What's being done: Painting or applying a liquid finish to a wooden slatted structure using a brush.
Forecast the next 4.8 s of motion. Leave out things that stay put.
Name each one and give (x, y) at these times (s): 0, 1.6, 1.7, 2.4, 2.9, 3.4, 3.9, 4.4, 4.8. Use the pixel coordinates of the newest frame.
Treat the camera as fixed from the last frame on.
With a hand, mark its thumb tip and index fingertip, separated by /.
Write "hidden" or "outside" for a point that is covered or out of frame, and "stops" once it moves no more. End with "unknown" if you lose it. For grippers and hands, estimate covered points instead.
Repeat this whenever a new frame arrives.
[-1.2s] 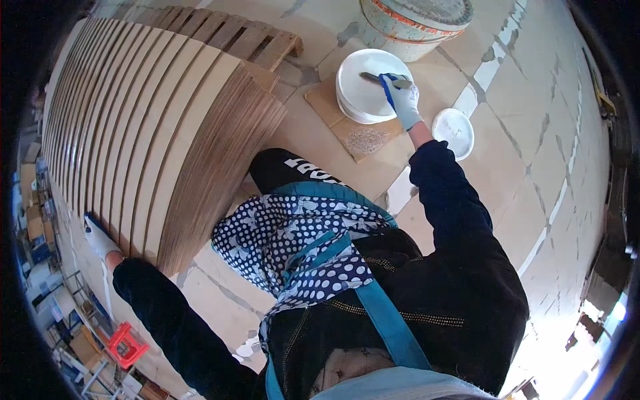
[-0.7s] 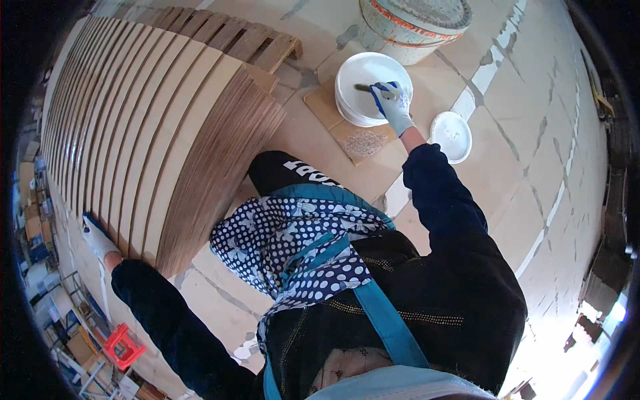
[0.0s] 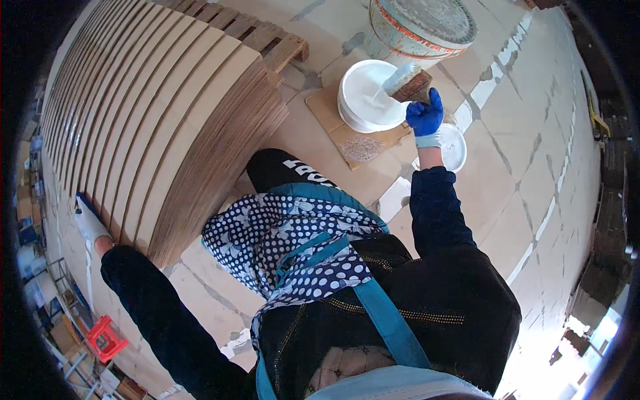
wide wooden-handled brush: (411, 88) (171, 103) (142, 123) (134, 151) (90, 111) (64, 116) (60, 127) (136, 204) (97, 167)
left hand: (78, 194)/(85, 195) (71, 180)/(80, 187) (71, 180)/(80, 187) (72, 177)/(82, 184) (73, 177)/(76, 187) (75, 179)/(70, 184) stops
right hand: (430, 92)/(423, 96) (207, 112)/(174, 111) (172, 129)/(141, 135) (109, 160)/(131, 131) (80, 117)/(82, 102) (52, 122)/(58, 100) (51, 139)/(55, 120) (115, 198)/(115, 182) (90, 172)/(88, 154)

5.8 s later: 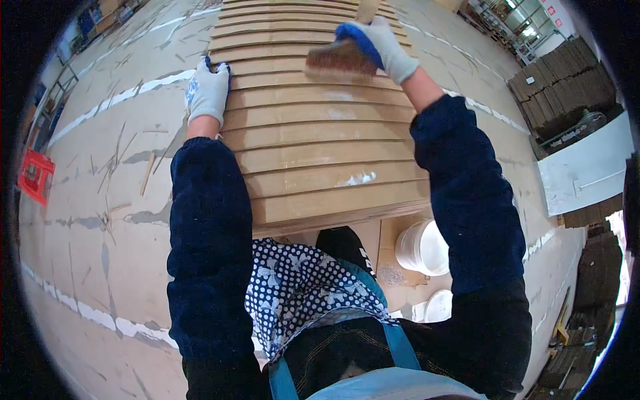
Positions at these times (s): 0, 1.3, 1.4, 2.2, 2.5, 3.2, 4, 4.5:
wide wooden-handled brush: (348, 52) (380, 102) (376, 92) (356, 35) (363, 101) (302, 36) (310, 182) (318, 227)
right hand: (346, 37)/(337, 34) (395, 99)/(375, 85) (386, 76)/(364, 60) (360, 29)/(357, 26) (363, 83)/(357, 78) (295, 17)/(302, 19) (309, 172)/(319, 160) (313, 211)/(322, 200)

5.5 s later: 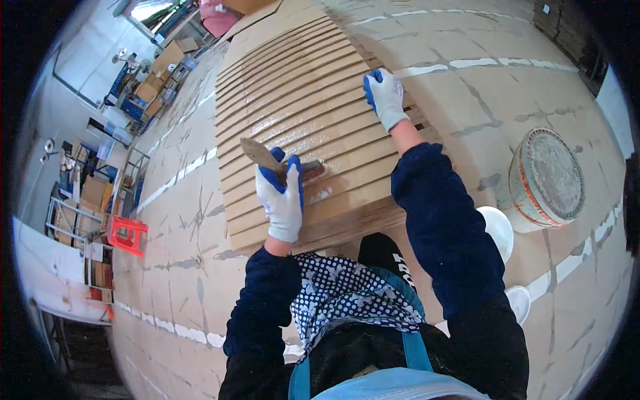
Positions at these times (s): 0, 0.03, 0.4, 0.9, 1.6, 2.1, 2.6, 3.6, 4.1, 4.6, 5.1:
wide wooden-handled brush: (290, 170) (293, 168) (275, 74) (311, 169) (318, 186) (295, 200) (293, 164) (321, 153) (282, 145) (270, 64) (301, 126)
left hand: (287, 159)/(278, 149) (289, 154)/(280, 145) (273, 55)/(267, 65) (300, 137)/(297, 140) (307, 158)/(303, 155) (275, 182)/(275, 178) (282, 148)/(279, 145) (324, 133)/(312, 133) (278, 146)/(272, 136) (266, 50)/(259, 57) (297, 100)/(292, 110)

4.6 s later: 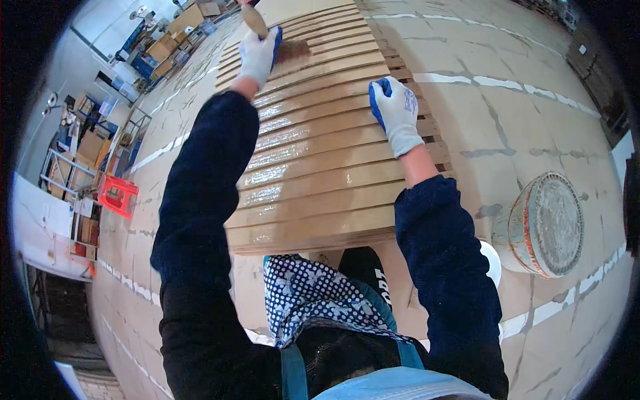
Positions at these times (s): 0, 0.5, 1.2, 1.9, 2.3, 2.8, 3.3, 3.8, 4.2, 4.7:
wide wooden-handled brush: (280, 47) (303, 124) (309, 191) (328, 247) (287, 248) (289, 228) (314, 100) (343, 256) (439, 337) (427, 308)
left hand: (278, 30)/(270, 37) (303, 94)/(296, 103) (307, 162)/(300, 167) (321, 231)/(317, 230) (266, 235)/(271, 232) (278, 198)/(284, 200) (311, 77)/(302, 84) (346, 250)/(341, 245) (410, 332)/(438, 304) (217, 225)/(194, 207)
right hand: (373, 82)/(376, 92) (378, 83)/(380, 93) (376, 78)/(380, 86) (378, 76)/(381, 83) (377, 76)/(380, 84) (376, 81)/(378, 90) (377, 82)/(381, 91) (379, 213)/(373, 167) (442, 337)/(446, 319) (431, 307)/(429, 303)

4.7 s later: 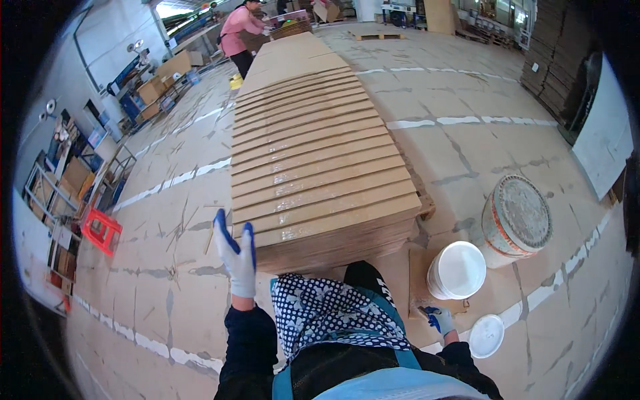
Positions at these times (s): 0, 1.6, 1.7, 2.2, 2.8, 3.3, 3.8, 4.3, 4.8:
left hand: (246, 230)/(224, 213) (246, 258)/(239, 237) (244, 257)/(238, 237) (238, 249)/(232, 236) (233, 248)/(229, 240) (232, 253)/(229, 244) (234, 258)/(229, 248) stops
right hand: (430, 311)/(426, 309) (421, 184)/(433, 173) (414, 181)/(425, 169) (394, 177)/(404, 173) stops

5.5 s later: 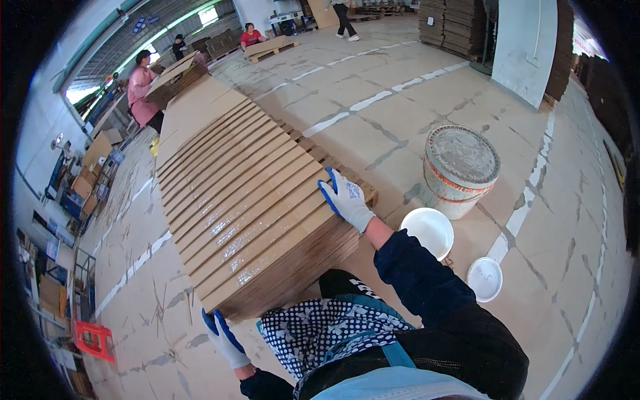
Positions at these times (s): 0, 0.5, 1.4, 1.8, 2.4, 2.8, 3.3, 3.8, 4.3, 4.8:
fanned bunch of cardboard sheets: (232, 180) (227, 176) (242, 195) (243, 196) (236, 198) (238, 196) (246, 208) (242, 199) (241, 190) (246, 205)
left hand: (215, 316)/(204, 308) (216, 303)/(216, 307) (195, 301)/(194, 295) (200, 287)/(201, 290) (213, 302)/(209, 311) (181, 295)/(190, 290) (202, 295)/(201, 293) (205, 304)/(209, 314) (188, 297)/(195, 292) (205, 297)/(204, 294)
right hand: (323, 184)/(332, 171) (337, 188)/(347, 185) (342, 177)/(344, 176) (330, 172)/(340, 176) (338, 190)/(357, 183) (342, 159)/(337, 168) (335, 176)/(344, 180) (350, 179)/(360, 186) (346, 171)/(341, 170) (340, 178)/(347, 180)

